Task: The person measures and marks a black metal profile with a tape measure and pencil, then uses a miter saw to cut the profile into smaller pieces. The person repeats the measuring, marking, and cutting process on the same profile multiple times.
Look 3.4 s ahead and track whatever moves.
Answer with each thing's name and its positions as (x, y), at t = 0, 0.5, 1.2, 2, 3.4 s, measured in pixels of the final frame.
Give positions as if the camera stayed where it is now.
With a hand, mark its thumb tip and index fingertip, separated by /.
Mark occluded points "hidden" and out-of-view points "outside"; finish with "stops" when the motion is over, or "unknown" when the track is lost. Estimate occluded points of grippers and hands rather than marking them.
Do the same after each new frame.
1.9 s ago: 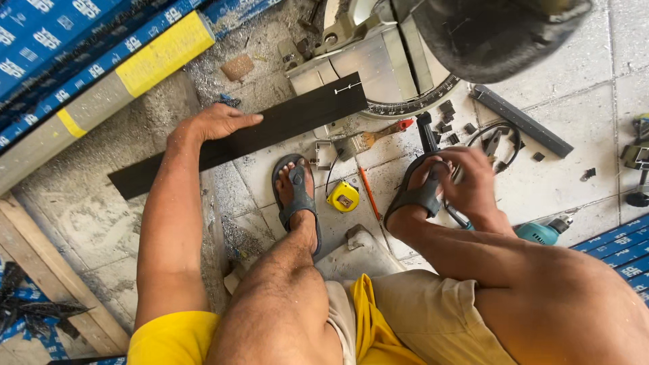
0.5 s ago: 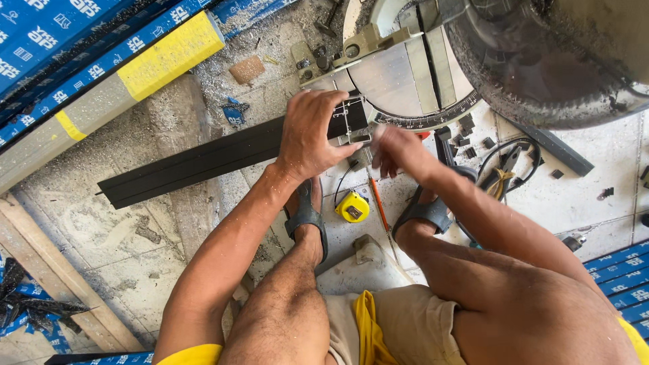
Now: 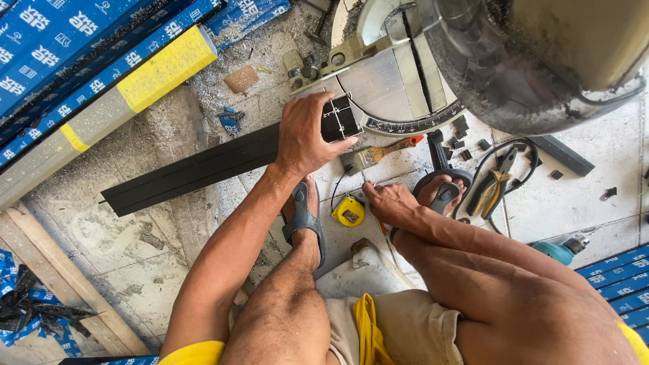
orange pencil: (381, 221) (380, 207) (387, 191) (376, 184) (350, 179)
right hand: (373, 199)/(371, 192) (376, 197)/(369, 192) (385, 186)/(378, 174) (360, 176)/(354, 166) (342, 160)/(340, 163)

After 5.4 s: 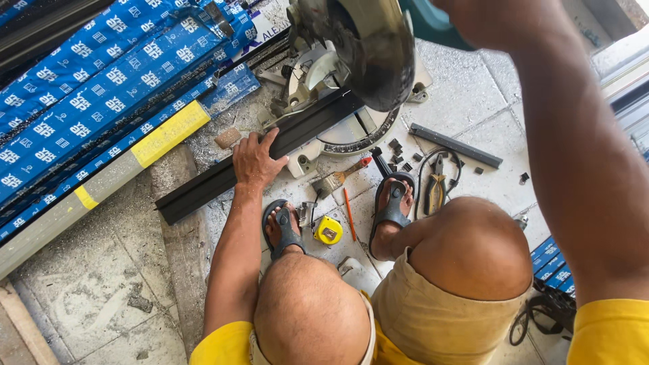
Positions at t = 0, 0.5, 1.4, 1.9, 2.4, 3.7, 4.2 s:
miter saw head with teal handle: (375, 41) (382, 66) (380, 71) (380, 70) (378, 69) (391, 64) (390, 67)
right hand: (437, 2)/(452, 6) (436, 91)/(463, 24) (434, 98)/(460, 42) (436, 97)/(460, 45) (435, 99)/(459, 46) (438, 96)/(465, 43) (439, 99)/(467, 46)

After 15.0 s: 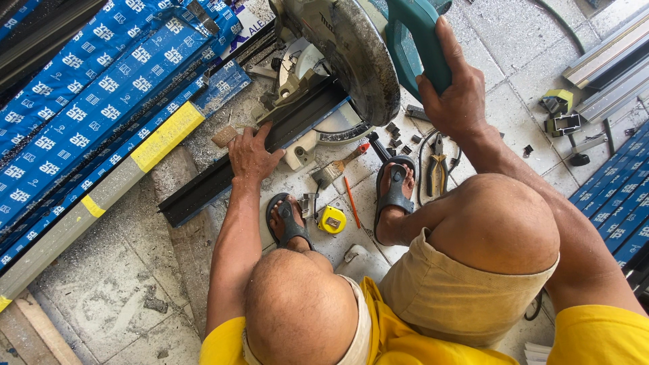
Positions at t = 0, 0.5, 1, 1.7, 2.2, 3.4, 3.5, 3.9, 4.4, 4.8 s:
left hand: (284, 151)/(270, 122) (282, 152)/(268, 124) (274, 159)/(260, 130) (274, 158)/(261, 131) (275, 157)/(263, 129) (274, 158)/(262, 130) (273, 159)/(261, 131) (269, 163)/(256, 135) (271, 160)/(259, 133) (272, 159)/(258, 132)

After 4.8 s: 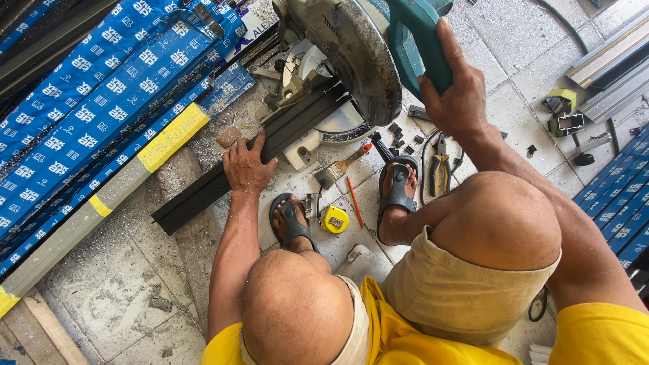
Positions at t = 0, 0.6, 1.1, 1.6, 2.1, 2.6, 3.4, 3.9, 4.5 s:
left hand: (276, 159)/(262, 132) (276, 159)/(264, 132) (277, 158)/(264, 130) (280, 157)/(267, 129) (281, 156)/(268, 128) (283, 155)/(270, 127) (285, 154)/(273, 126) stops

